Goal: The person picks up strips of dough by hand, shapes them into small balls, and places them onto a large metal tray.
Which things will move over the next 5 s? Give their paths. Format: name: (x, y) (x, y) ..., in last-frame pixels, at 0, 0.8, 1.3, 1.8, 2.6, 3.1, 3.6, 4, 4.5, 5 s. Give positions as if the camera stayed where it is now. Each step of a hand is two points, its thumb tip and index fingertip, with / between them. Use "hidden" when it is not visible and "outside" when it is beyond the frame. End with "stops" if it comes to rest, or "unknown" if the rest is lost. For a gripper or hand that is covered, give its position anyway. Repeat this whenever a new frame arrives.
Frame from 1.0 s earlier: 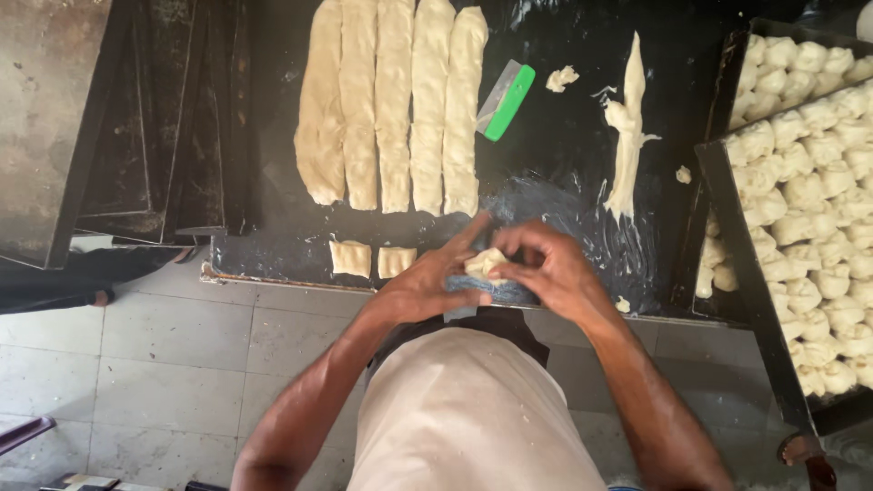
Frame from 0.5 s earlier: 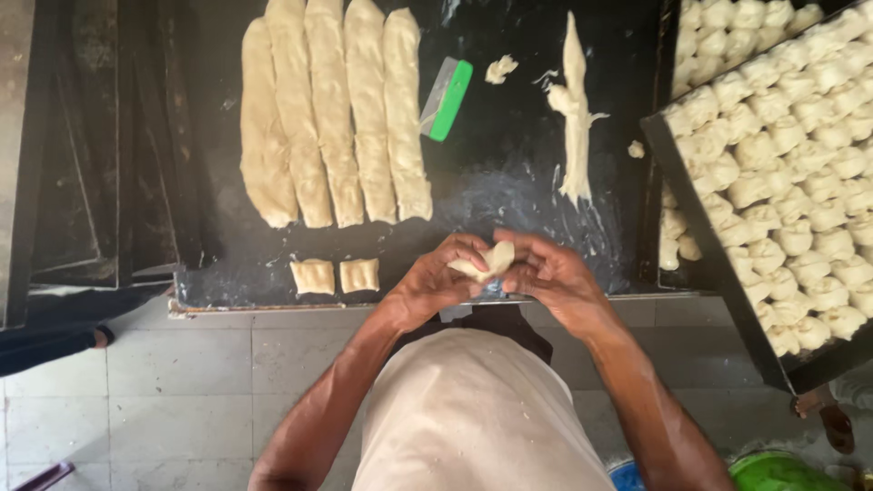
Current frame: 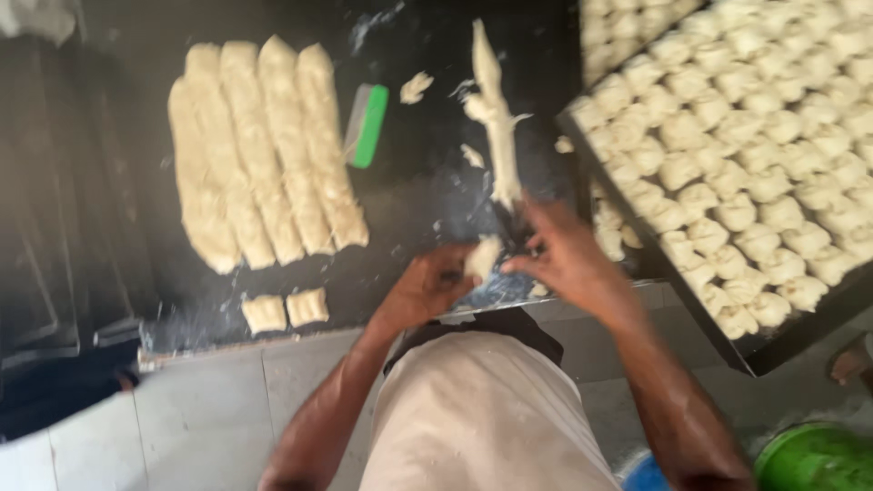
small dough piece: (483, 256) (773, 198) outside hidden hidden hidden hidden hidden hidden hidden
left hand: (475, 280)/(477, 252) (579, 204)/(603, 190) (386, 245)/(393, 230) (393, 281)/(396, 265) (450, 252)/(461, 231) (468, 264)/(481, 243) (451, 261)/(458, 242) (453, 252)/(463, 232) (450, 262)/(461, 245) (449, 262)/(460, 246)

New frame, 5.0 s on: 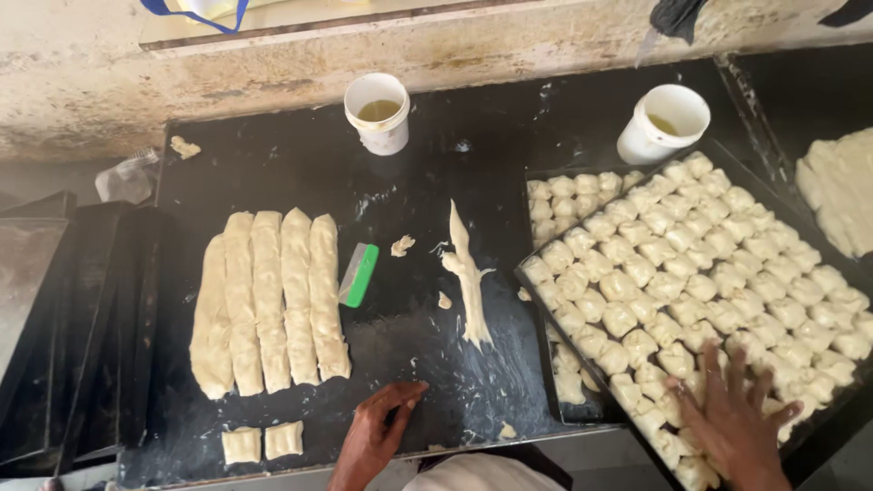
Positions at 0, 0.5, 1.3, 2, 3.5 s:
left hand: (411, 397)/(422, 382) (406, 389)/(416, 379) (365, 401)/(372, 388) (456, 401)/(472, 390) (622, 380)/(567, 353)
right hand: (670, 382)/(715, 342) (635, 283)/(678, 240) (778, 305)/(824, 277) (673, 433)/(682, 473) outside

